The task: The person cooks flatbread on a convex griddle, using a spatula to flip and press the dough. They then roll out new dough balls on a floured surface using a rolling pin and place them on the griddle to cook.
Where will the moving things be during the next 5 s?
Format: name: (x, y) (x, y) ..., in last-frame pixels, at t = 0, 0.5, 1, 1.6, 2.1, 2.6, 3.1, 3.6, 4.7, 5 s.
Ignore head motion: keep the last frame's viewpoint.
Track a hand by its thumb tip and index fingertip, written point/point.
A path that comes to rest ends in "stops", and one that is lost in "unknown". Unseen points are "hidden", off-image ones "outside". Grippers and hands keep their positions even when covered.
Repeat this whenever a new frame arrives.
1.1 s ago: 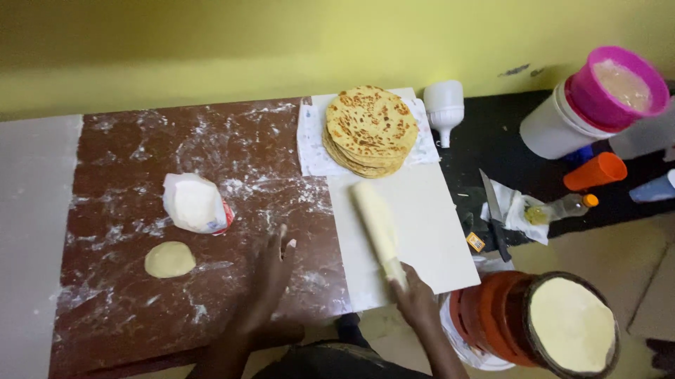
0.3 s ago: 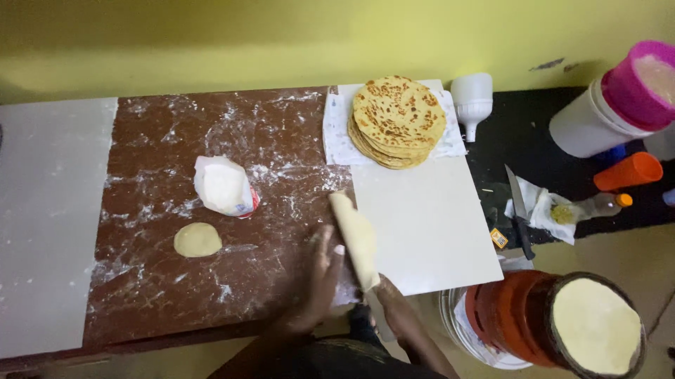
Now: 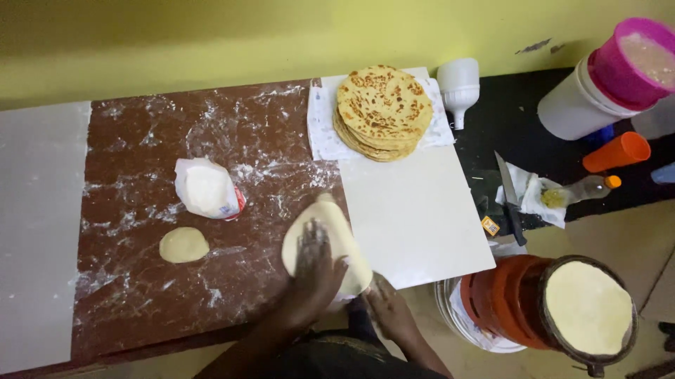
pale rolling pin: (353, 256) (401, 234) (352, 213) (362, 187) (361, 234) (346, 271) (363, 270) (373, 275) (365, 259) (382, 208)
rolled-out round dough sheet: (326, 249) (348, 242) (349, 232) (352, 225) (357, 227) (348, 237) (368, 237) (353, 244) (362, 236) (366, 233)
left hand: (348, 258)/(324, 226) (366, 257)/(353, 222) (319, 174)/(301, 146) (330, 147)/(309, 114) (335, 208)/(324, 195) (305, 262)/(294, 247) (373, 267)/(384, 264) (327, 208)/(326, 180) (348, 247)/(325, 213) (360, 163)/(348, 130)
right hand: (368, 289)/(371, 272) (413, 278)/(426, 261) (385, 208)/(398, 187) (393, 168)/(414, 143) (391, 225)/(409, 200) (363, 319)/(373, 307) (376, 293)/(365, 296) (398, 291)/(368, 306) (399, 283)/(404, 260) (416, 203)/(432, 179)

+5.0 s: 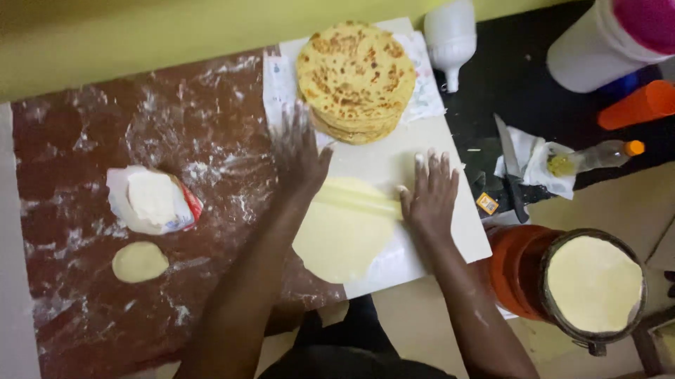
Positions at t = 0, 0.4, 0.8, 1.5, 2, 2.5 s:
pale rolling pin: (359, 202) (355, 201) (369, 226) (363, 255) (375, 270) (371, 231)
rolled-out round dough sheet: (344, 230) (346, 215) (343, 221) (344, 235) (380, 242) (334, 230)
left hand: (331, 150)/(310, 114) (321, 185)/(305, 148) (340, 239)/(322, 204) (297, 222)/(298, 223) (308, 228)/(316, 207) (345, 237)/(329, 202)
right hand: (399, 192)/(416, 164) (388, 205)/(400, 178) (401, 244)/(412, 217) (366, 304)/(372, 292) (392, 292)/(375, 306) (384, 277)/(402, 256)

